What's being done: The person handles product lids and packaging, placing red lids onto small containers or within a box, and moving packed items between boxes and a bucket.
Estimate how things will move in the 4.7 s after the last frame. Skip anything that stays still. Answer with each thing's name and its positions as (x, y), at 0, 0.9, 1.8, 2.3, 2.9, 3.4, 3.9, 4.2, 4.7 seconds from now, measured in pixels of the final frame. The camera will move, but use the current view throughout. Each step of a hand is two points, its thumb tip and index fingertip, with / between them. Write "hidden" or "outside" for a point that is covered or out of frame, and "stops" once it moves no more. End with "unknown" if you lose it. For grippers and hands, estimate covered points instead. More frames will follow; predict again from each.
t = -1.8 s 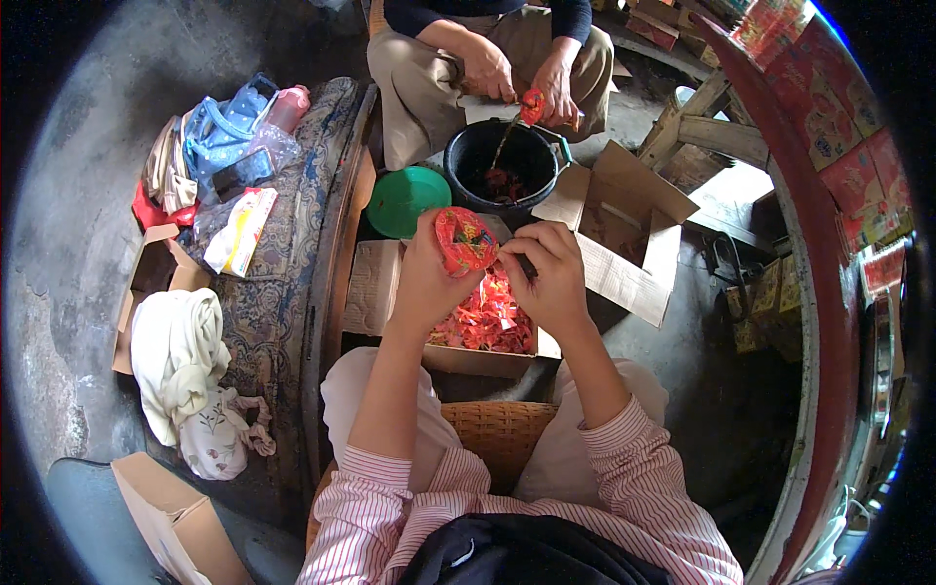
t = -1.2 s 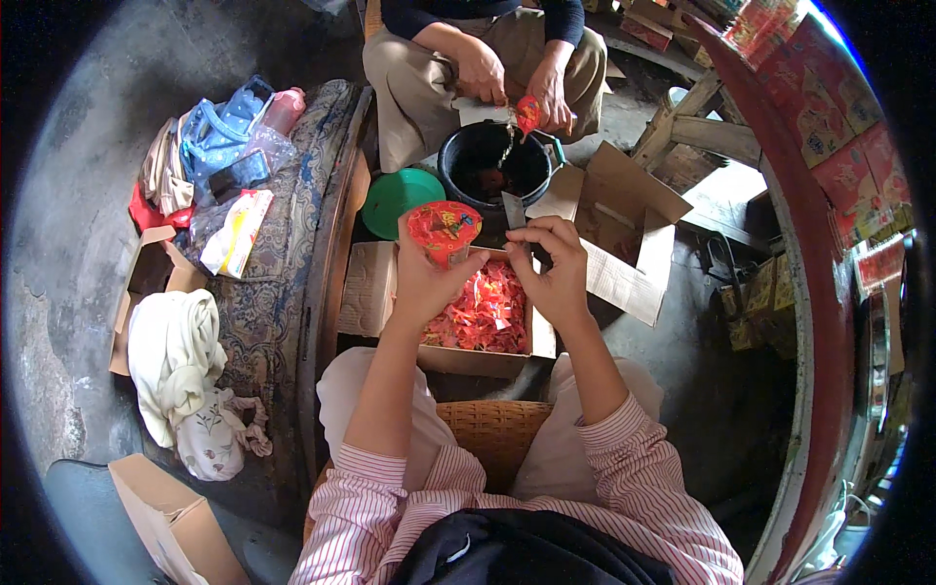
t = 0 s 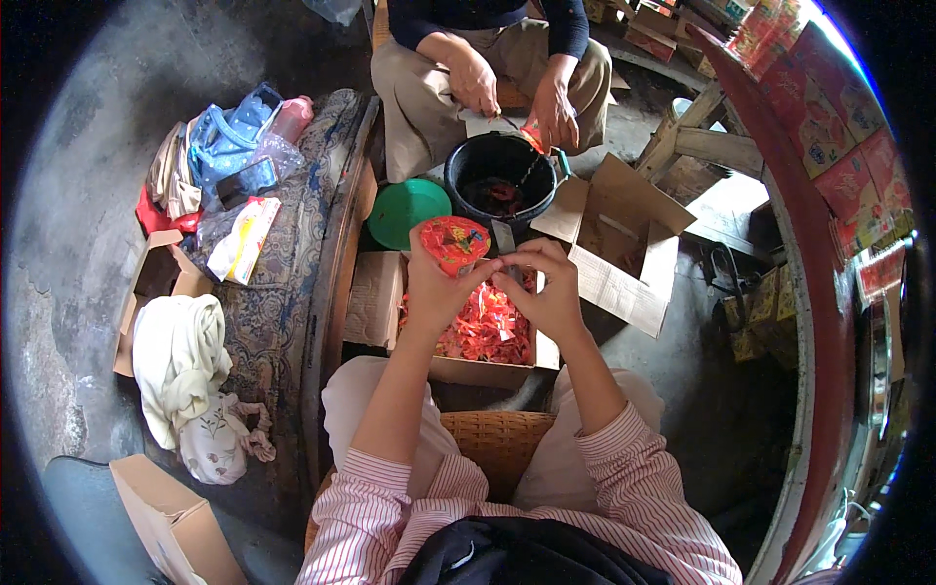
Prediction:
red-printed plastic drink cup: (453, 246) (417, 235) (425, 240) (432, 266) (448, 269) (459, 273) (466, 276) (483, 268) (482, 271)
small knife with dark handle: (507, 250) (503, 294) (889, 246) hidden hidden hidden hidden hidden hidden
left hand: (498, 263)/(448, 227) (462, 244)/(409, 216) (454, 254)/(423, 225) (460, 279)/(430, 247) (477, 283)/(447, 250) (487, 288)/(455, 252) (494, 296)/(459, 249) (515, 292)/(477, 238) (507, 299)/(472, 241)
right hand: (503, 278)/(505, 263) (492, 308)/(503, 295) unknown

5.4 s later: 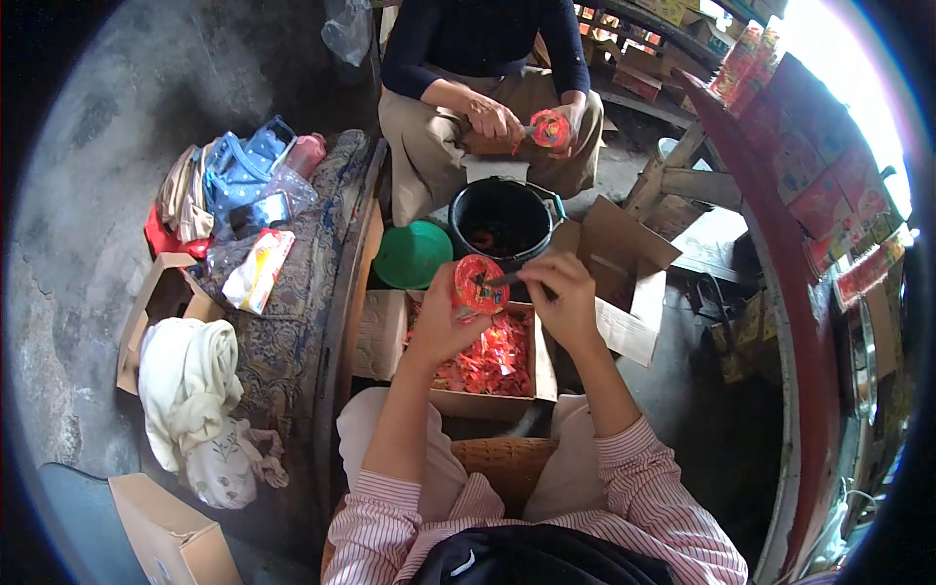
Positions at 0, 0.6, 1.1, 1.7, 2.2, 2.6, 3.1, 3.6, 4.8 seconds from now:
red-printed plastic drink cup: (478, 287) (497, 299) (497, 302) (502, 312) (504, 313) (497, 305) (499, 312) (496, 314) (478, 311)
small knife with dark handle: (515, 276) (533, 289) (527, 292) (530, 297) (533, 296) (539, 283) (522, 285) (517, 291) (522, 293)
left hand: (492, 314)/(475, 268) (514, 325)/(488, 272) (511, 323)/(488, 285) (513, 339)/(502, 296) (514, 344)/(510, 299) (503, 331)/(493, 283) (503, 335)/(498, 285) (503, 338)/(498, 298) (491, 344)/(487, 295)
right hand: (531, 280)/(525, 274) (544, 292)/(541, 277) (539, 295)/(535, 275) (533, 301)/(530, 280) (537, 299)/(537, 274) (538, 296)/(541, 289) (517, 304)/(523, 290) (519, 301)/(519, 297) (516, 316)/(523, 303)

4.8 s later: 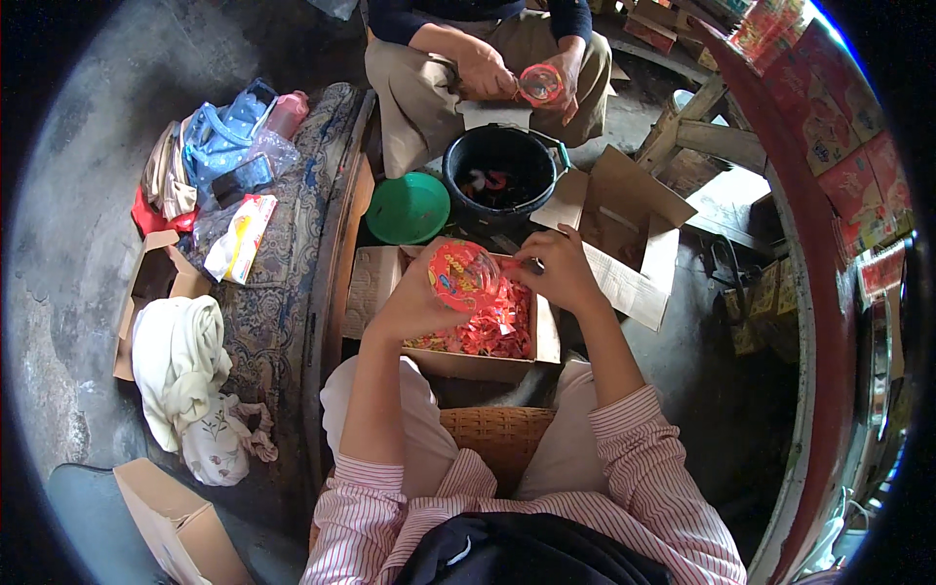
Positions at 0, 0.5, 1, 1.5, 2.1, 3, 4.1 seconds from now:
left hand: (478, 312)/(474, 257) (478, 309)/(462, 245) (477, 308)/(461, 245) (473, 301)/(458, 243) (474, 298)/(469, 248) (488, 303)/(475, 250) (480, 298)/(466, 244)
right hand: (511, 277)/(520, 263) (503, 284)/(509, 278) (502, 282)/(504, 280) (512, 251)/(513, 240) (504, 265)/(512, 259) (528, 260)/(525, 254) (523, 281)/(519, 273)

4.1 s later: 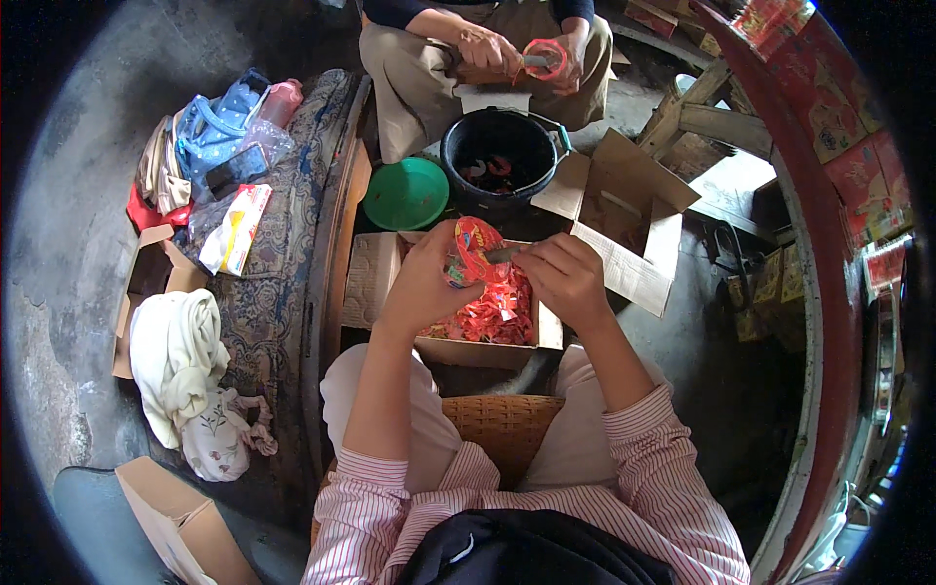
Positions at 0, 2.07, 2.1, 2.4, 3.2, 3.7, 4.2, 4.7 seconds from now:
red-printed plastic drink cup: (474, 254) (480, 268) (482, 268) (492, 271) (495, 276) (486, 250) (492, 259) (496, 266)
left hand: (481, 284)/(466, 228) (492, 295)/(476, 238) (491, 296)/(475, 239) (506, 306)/(502, 250) (507, 315)/(507, 253) (497, 289)/(476, 227) (501, 285)/(484, 229) (505, 302)/(496, 240)
right hand: (525, 266)/(521, 257) (522, 272)/(517, 257) (522, 272)/(517, 258) (528, 262)/(519, 242) (531, 253)/(533, 214) (535, 246)/(543, 205) (532, 249)/(537, 207) (535, 254)/(541, 211)

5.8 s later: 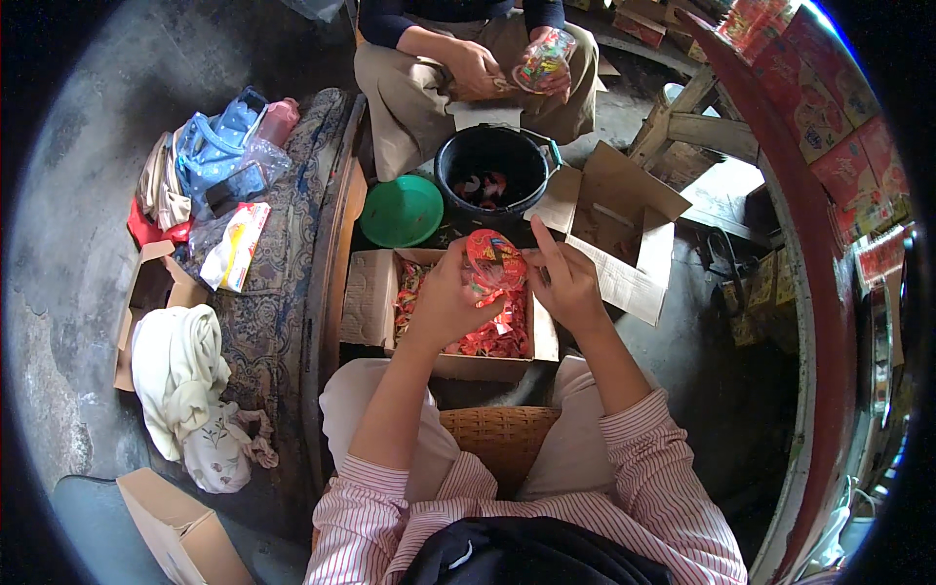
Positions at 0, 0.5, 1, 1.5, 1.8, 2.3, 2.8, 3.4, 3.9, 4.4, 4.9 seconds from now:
red-printed plastic drink cup: (491, 266) (494, 277) (493, 287) (489, 274) (487, 275) (490, 277) (489, 299) (456, 261) (471, 264) (481, 274) (466, 259)
small knife with dark handle: (521, 259) (528, 259) (522, 265) (544, 242) (533, 231) (515, 241) (535, 218) (500, 264) (513, 232) stops
torn piece of red foil lid: hidden hidden hidden (503, 233) (501, 230) (492, 235) (518, 219) hidden hidden hidden hidden
left hand: (497, 295)/(478, 242) (502, 307)/(496, 255) (498, 328)/(501, 265) (500, 310)/(496, 251) (499, 308)/(495, 249) (490, 314)/(495, 256) (485, 339)/(495, 281) (469, 294)/(460, 239) (476, 296)/(477, 244) (482, 306)/(487, 257) (473, 287)/(466, 241)
right hand: (530, 261)/(535, 217) (535, 265)/(533, 220) (529, 268)/(532, 224) (542, 250)/(544, 242) (529, 250)/(524, 239) (510, 257)/(514, 249) (531, 233)/(531, 229) (499, 268)/(500, 262) (508, 256)/(509, 241) (513, 253)/(516, 249) (519, 250)/(519, 249)

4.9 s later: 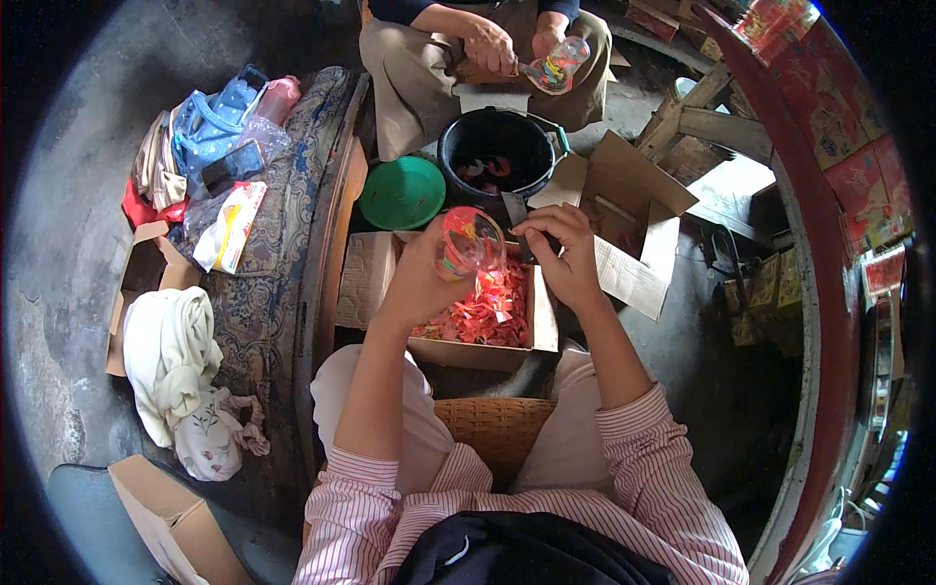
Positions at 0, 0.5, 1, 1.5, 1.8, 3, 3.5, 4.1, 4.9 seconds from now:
red-printed plastic drink cup: (469, 244) (425, 219) (422, 216) (465, 233) (482, 245) (482, 242) (487, 249) (486, 263) (489, 270)
small knife with dark handle: (521, 221) (517, 236) (527, 226) (528, 230) (520, 232) (521, 239) (517, 243) (521, 251) (524, 255)
left hand: (475, 274)/(470, 226) (445, 240)/(421, 202) (444, 238)/(420, 201) (472, 264)/(447, 212) (489, 278)/(474, 222) (486, 271)/(469, 217) (492, 279)/(483, 225) (494, 299)/(485, 236) (492, 309)/(493, 250)
right hand: (525, 237)/(525, 236) (504, 252)/(521, 249) (509, 242)/(529, 239) (540, 231)/(538, 224) (538, 244)/(530, 232) (537, 239)/(538, 211) (535, 241)/(532, 212) (535, 247)/(533, 217) (533, 251)/(533, 220)

